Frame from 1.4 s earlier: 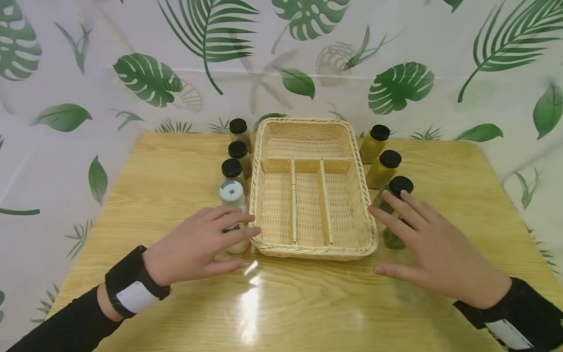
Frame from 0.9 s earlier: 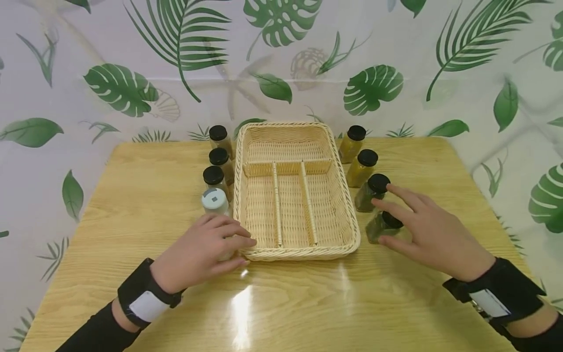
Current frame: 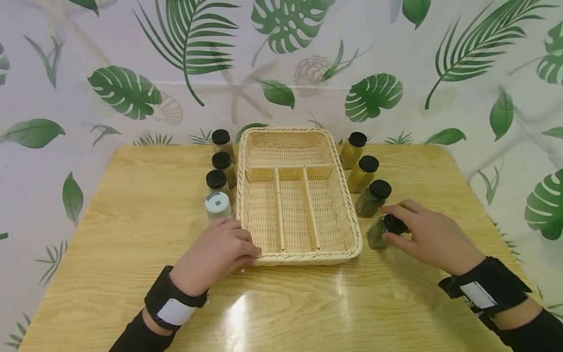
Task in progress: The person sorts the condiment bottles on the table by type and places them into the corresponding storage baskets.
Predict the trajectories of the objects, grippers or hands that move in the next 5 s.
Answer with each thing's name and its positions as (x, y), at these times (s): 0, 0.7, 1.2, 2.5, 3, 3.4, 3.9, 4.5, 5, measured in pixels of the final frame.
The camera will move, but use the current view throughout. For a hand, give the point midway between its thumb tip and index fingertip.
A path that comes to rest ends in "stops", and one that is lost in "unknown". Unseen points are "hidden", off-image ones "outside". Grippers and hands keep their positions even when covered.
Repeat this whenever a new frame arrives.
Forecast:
green spice jar with black lid: (386, 231) (381, 230) (376, 220) (335, 217) (320, 217) (309, 218) (291, 220) (282, 219) (272, 219)
right hand: (381, 221) (377, 217) (372, 207) (335, 203) (321, 202) (310, 201) (295, 201) (287, 200) (278, 202)

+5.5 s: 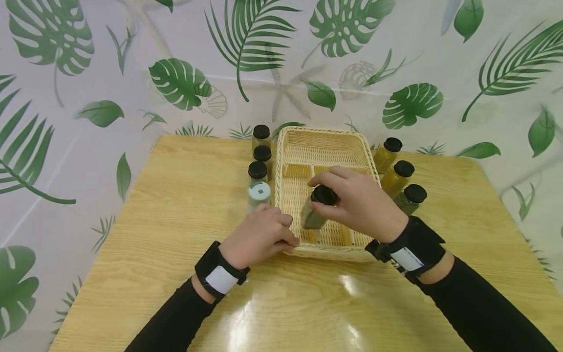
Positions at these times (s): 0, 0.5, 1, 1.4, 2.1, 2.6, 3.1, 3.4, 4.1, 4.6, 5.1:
green spice jar with black lid: (318, 207) (311, 210) (309, 212) (307, 217) (304, 219) stops
right hand: (318, 196) (311, 198) (308, 200) (305, 202) (301, 205) (303, 208) (301, 209) (301, 210) (301, 211) (304, 213) (307, 212)

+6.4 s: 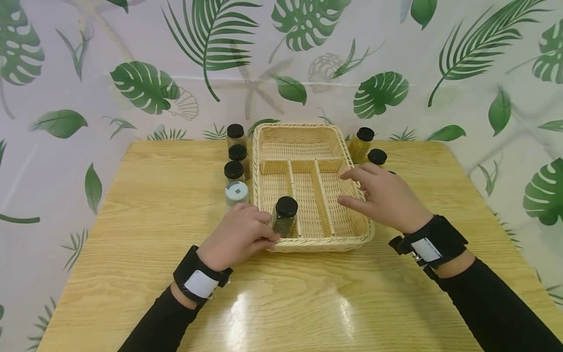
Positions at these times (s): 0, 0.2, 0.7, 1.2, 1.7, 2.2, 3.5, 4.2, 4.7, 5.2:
right hand: (344, 190) (356, 188) (367, 180) (371, 175) (373, 177) (374, 179) (379, 182) (379, 185) (378, 182) (378, 177)

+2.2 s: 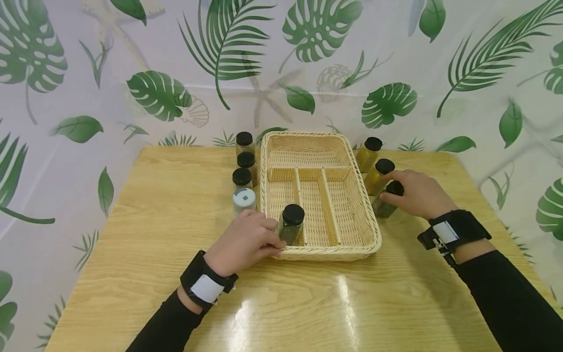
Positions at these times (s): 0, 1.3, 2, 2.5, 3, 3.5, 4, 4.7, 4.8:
green spice jar with black lid: (388, 199) (388, 201) (387, 203) (386, 199) (386, 195) (380, 185) (362, 182) (335, 180) (331, 180)
right hand: (381, 188) (386, 191) (386, 194) (385, 191) (386, 186) (380, 176) (363, 173) (339, 172) (336, 172)

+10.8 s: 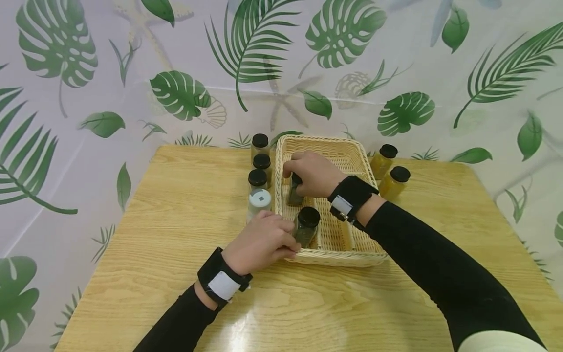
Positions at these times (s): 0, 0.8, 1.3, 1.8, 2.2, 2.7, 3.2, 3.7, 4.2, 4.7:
yellow spice jar with black lid: (394, 183) (394, 183) (394, 183) (394, 183) (394, 183) (393, 186) (394, 188) (396, 191) (399, 191) (405, 190)
right hand: (301, 181) (301, 181) (318, 179) (355, 186) (382, 178) (388, 176) (390, 177) (392, 183) (395, 183) (401, 182)

